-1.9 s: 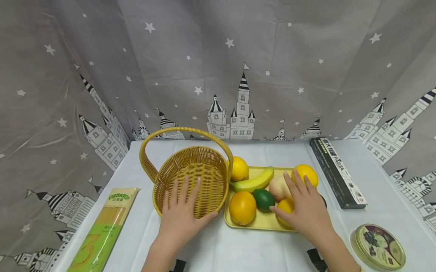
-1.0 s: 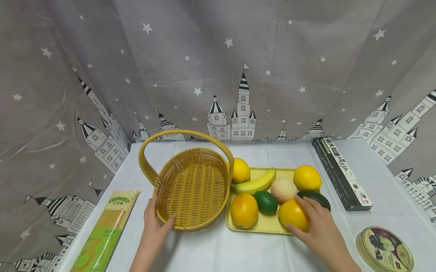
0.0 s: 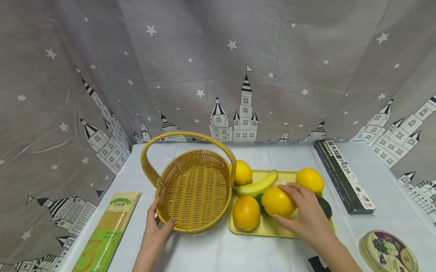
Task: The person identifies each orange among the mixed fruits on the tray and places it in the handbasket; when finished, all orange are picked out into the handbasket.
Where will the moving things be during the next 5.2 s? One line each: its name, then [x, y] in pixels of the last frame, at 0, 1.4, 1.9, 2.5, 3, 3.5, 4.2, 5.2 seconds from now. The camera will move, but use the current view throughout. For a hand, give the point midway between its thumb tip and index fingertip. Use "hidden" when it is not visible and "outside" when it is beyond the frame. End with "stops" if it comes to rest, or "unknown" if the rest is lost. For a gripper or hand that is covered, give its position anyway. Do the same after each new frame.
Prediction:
orange: [278, 202] [199, 214] [196, 200] stops
orange: [310, 181] [310, 181] [310, 181] [310, 181] [308, 180] [308, 179] [277, 180] [203, 221]
right hand: [268, 201] [189, 208] [223, 180] [287, 164] [296, 173] [297, 172] [262, 175] [187, 217]

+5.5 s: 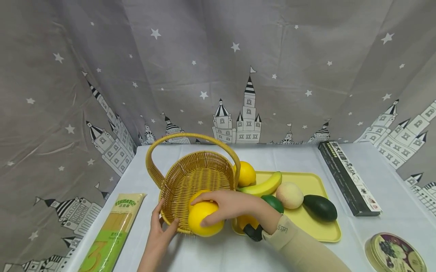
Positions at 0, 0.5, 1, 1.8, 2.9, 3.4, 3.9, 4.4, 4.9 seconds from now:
orange: [249, 216] [249, 216] [249, 216] [249, 216] [250, 215] [248, 214] [249, 214] [247, 205] [227, 195]
right hand: [188, 214] [187, 208] [186, 214] [201, 202] [237, 208] [232, 212] [234, 212] [232, 203] [213, 193]

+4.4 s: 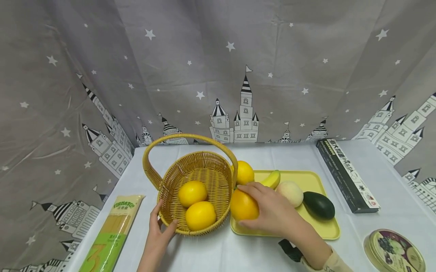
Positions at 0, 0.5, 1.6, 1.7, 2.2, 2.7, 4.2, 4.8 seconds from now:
orange: [245, 205] [225, 195] [212, 192] [213, 191] [212, 188] [204, 173] stops
right hand: [229, 203] [211, 194] [200, 189] [200, 189] [202, 198] [215, 186] [232, 169] [236, 165]

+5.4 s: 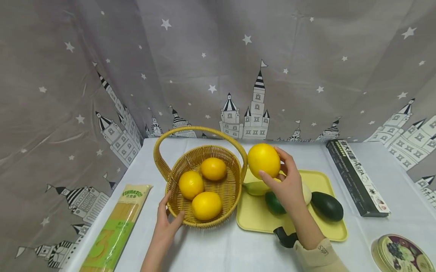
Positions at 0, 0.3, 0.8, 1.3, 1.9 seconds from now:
orange: [264, 161] [255, 171] [226, 187] [219, 183] [221, 187]
right hand: [259, 159] [249, 169] [216, 185] [210, 181] [211, 183]

